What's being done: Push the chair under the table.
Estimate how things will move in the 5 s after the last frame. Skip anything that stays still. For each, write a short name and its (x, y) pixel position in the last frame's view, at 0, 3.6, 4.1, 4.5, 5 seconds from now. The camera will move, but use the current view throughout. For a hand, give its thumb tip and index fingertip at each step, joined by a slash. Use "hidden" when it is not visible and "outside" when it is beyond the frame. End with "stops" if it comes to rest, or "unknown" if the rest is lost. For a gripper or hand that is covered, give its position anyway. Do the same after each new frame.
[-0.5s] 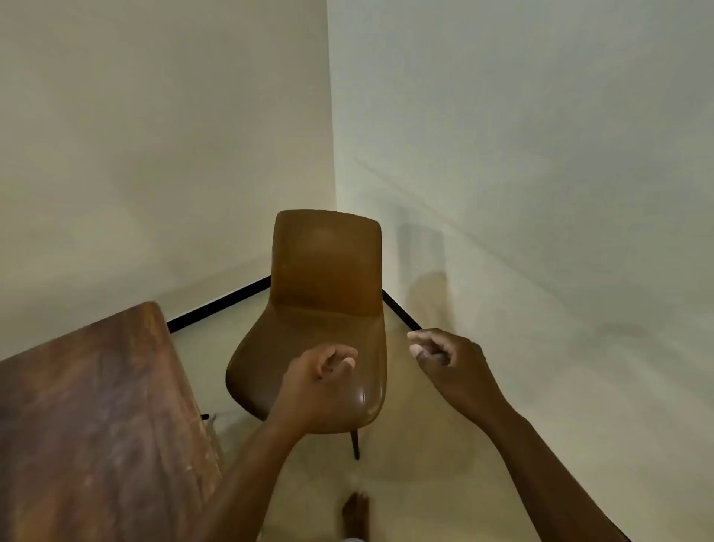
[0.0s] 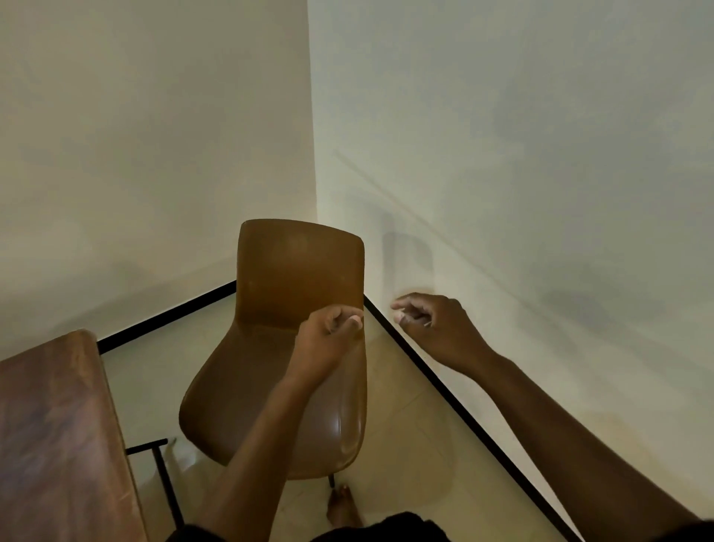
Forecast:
brown chair: (288, 341) (264, 400) (262, 384) (256, 399) (251, 403)
left hand: (352, 315)/(364, 314) (304, 401)/(311, 396) (320, 299)/(304, 333) (329, 340)/(308, 334) (331, 343)/(297, 335)
right hand: (396, 314)/(389, 305) (256, 312)/(257, 307) (316, 289)/(290, 306) (290, 283)/(275, 301) (296, 281)/(284, 300)

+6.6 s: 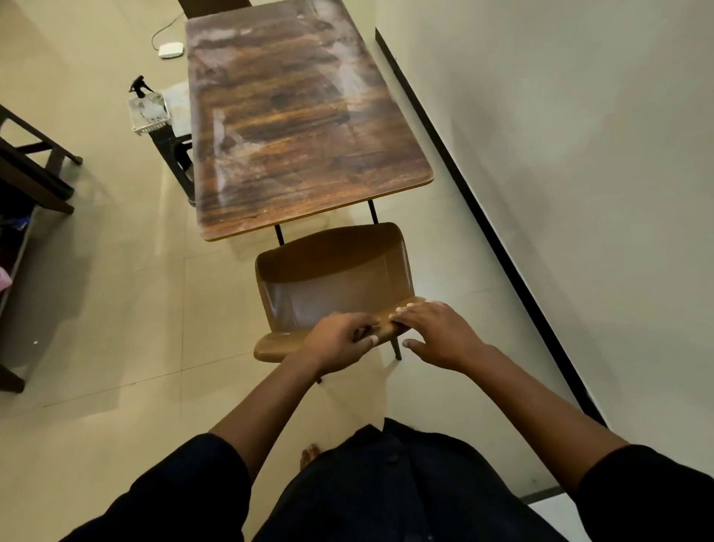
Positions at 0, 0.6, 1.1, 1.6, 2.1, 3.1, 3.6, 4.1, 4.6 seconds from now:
left hand: (374, 337)/(377, 319) (456, 256)/(462, 252) (486, 199)/(494, 197) (502, 128)/(508, 126) (486, 68)/(496, 59) outside outside outside outside
right hand: (402, 341)/(392, 314) (515, 245)/(506, 245) (550, 180)/(539, 182) (556, 105)/(546, 109) (523, 46)/(517, 51) outside outside outside outside

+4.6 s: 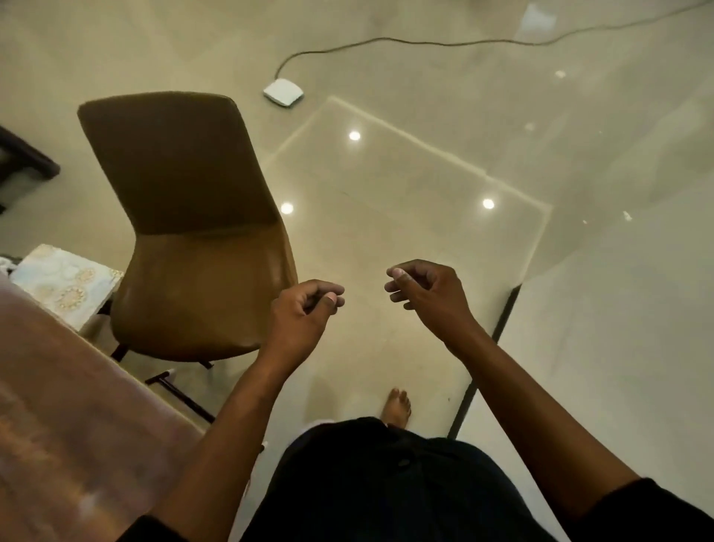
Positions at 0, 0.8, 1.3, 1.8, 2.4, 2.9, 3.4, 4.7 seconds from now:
brown chair: (195, 229) (195, 229) (195, 229) (203, 220) (205, 241) (214, 239) (212, 247) (230, 307)
left hand: (326, 295)/(341, 290) (263, 112)/(271, 107) (202, 79)/(184, 84) (183, 95)/(187, 115) (184, 145)/(205, 170) (222, 160)/(235, 162) (223, 169)/(243, 169) (271, 282)/(286, 284)
right hand: (399, 272)/(391, 275) (293, 81)/(292, 90) (204, 39)/(207, 50) (154, 70)/(154, 82) (155, 137)/(151, 143) (122, 169)/(115, 174) (118, 174)/(109, 178) (175, 220)/(173, 208)

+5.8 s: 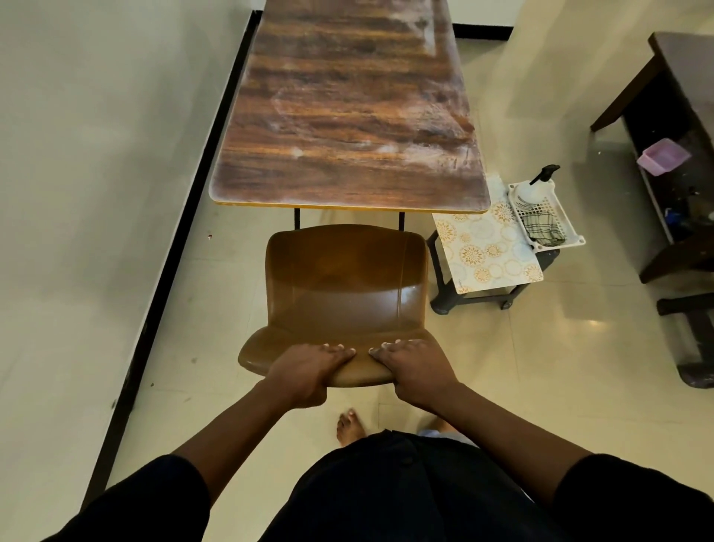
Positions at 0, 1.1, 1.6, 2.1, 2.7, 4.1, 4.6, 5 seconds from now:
brown chair: (346, 307) (341, 305) (493, 203) stops
left hand: (325, 375)/(356, 341) (336, 392)/(349, 344) (501, 326)/(512, 316) (655, 293)/(665, 290) (696, 203)/(710, 203) (646, 52)/(652, 43) (583, 23)/(590, 8) (558, 16)/(557, 6)
right hand: (395, 375)/(372, 350) (414, 372)/(406, 342) (556, 336)/(548, 325) outside/(712, 291) outside (680, 25)/(670, 27) outside outside

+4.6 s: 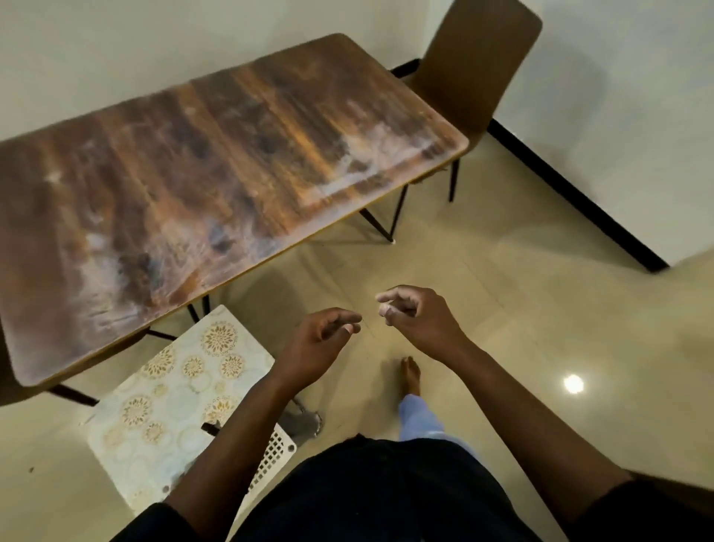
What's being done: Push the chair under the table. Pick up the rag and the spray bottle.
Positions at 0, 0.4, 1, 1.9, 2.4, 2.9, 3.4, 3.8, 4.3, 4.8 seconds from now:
checkered rag: (209, 480) (209, 480) (209, 480) (209, 480) (209, 480) (201, 492) (199, 495) (178, 451) (171, 422) (168, 367)
white spray bottle with black trigger: (214, 431) (214, 431) (214, 431) (214, 431) (214, 431) (214, 431) (214, 431) (214, 431) (222, 435) (188, 412)
left hand: (346, 324)/(360, 318) (329, 285)/(335, 271) (249, 387)/(244, 368) (234, 475)/(227, 475) (241, 469)/(233, 490) (206, 488)/(203, 492) (244, 475)/(222, 475) (236, 408)/(211, 430) (203, 423)/(200, 423) (163, 400)/(173, 399)
right hand: (384, 308)/(378, 302) (356, 259)/(347, 259) (244, 326)/(238, 329) (175, 465)/(175, 471) (218, 462)/(213, 475) (231, 464)/(205, 490) (199, 483)/(193, 494) (166, 448)/(172, 450) (178, 421)/(168, 418) (166, 368)/(159, 365)

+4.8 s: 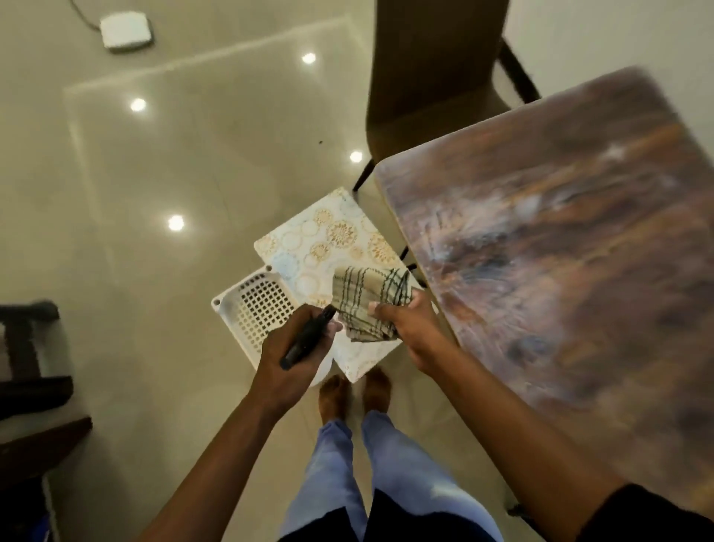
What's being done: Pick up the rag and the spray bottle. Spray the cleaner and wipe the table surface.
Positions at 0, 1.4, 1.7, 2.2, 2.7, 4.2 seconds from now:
checkered rag: (370, 302) outside outside outside outside outside
white spray bottle with black trigger: (310, 349) outside outside outside outside outside
left hand: (328, 324)/(330, 325) outside outside outside outside outside
right hand: (368, 308)/(374, 295) outside outside outside outside outside

